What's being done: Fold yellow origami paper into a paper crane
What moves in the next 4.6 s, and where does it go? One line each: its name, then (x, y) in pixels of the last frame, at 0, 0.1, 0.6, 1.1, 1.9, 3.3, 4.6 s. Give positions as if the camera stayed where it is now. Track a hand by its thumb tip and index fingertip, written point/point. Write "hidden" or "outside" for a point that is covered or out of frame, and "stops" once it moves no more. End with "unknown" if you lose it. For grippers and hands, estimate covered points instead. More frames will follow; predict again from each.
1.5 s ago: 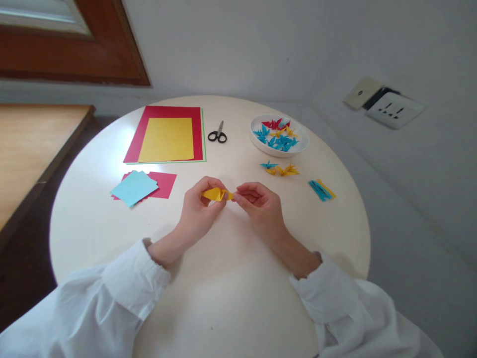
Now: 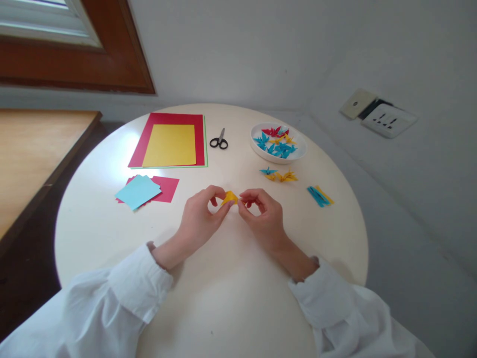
left hand: (230, 201)/(225, 199) (229, 201)/(225, 200) (232, 203)/(225, 202) (234, 200)/(224, 195) (234, 198)/(224, 195) (228, 206)/(229, 197) (234, 201)/(235, 202)
right hand: (240, 203)/(240, 199) (240, 203)/(238, 202) (239, 199)/(234, 199) (239, 201)/(228, 198) (238, 199)/(225, 198) (237, 197)/(237, 200) (232, 206)/(235, 205)

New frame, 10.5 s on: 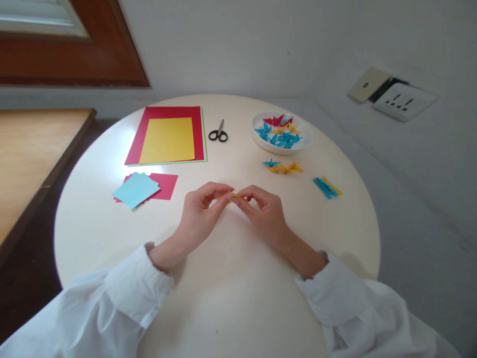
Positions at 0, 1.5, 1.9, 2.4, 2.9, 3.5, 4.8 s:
left hand: (234, 194)/(233, 193) (238, 199)/(237, 204) (236, 199)/(236, 201) (234, 196)/(232, 200) (229, 189)/(227, 195) (232, 191)/(231, 195) (230, 198)/(232, 194)
right hand: (232, 199)/(234, 201) (235, 196)/(236, 197) (243, 189)/(243, 196) (236, 192)/(237, 198) (240, 191)/(239, 198) (234, 196)/(239, 202) (241, 190)/(244, 198)

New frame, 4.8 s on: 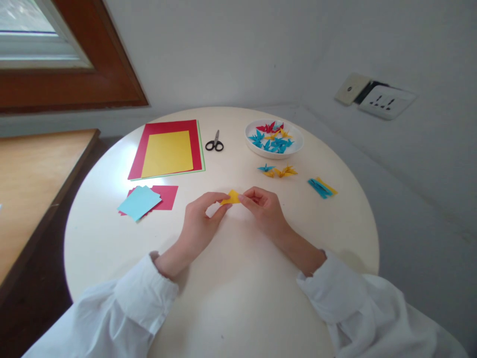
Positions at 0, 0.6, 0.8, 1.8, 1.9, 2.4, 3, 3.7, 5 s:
yellow origami crane: (232, 198) (238, 200) (238, 200) (239, 201) (239, 201) (239, 200) (240, 200) (241, 201) (243, 204)
right hand: (238, 196)/(242, 203) (232, 204)/(236, 197) (233, 204)/(236, 200) (234, 199)/(236, 201) (234, 199)/(236, 200) (233, 199)/(235, 201) (239, 197)/(239, 200) (238, 199)/(238, 202) (236, 202)/(236, 205)

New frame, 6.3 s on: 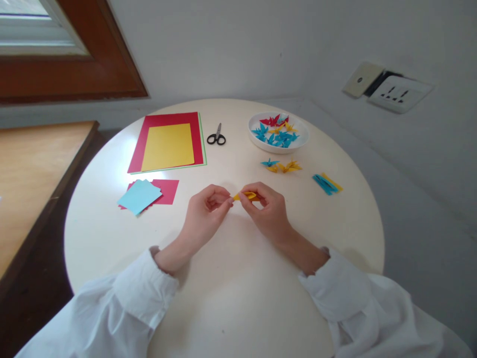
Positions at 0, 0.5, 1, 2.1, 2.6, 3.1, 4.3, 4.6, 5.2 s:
yellow origami crane: (244, 197) (243, 198) (243, 199) (243, 197) (243, 198) (239, 197) (239, 199) (237, 198) (232, 196)

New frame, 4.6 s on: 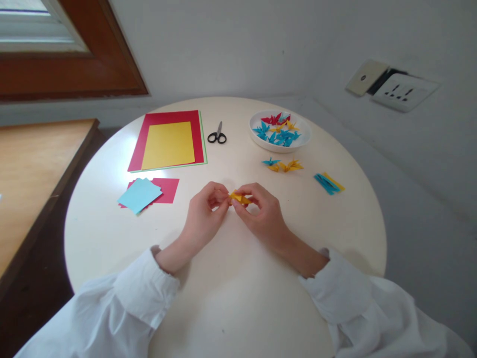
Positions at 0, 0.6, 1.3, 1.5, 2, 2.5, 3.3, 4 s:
yellow origami crane: (238, 198) (233, 195) (232, 195) (231, 196) (226, 197) (224, 197) (220, 199) (221, 199)

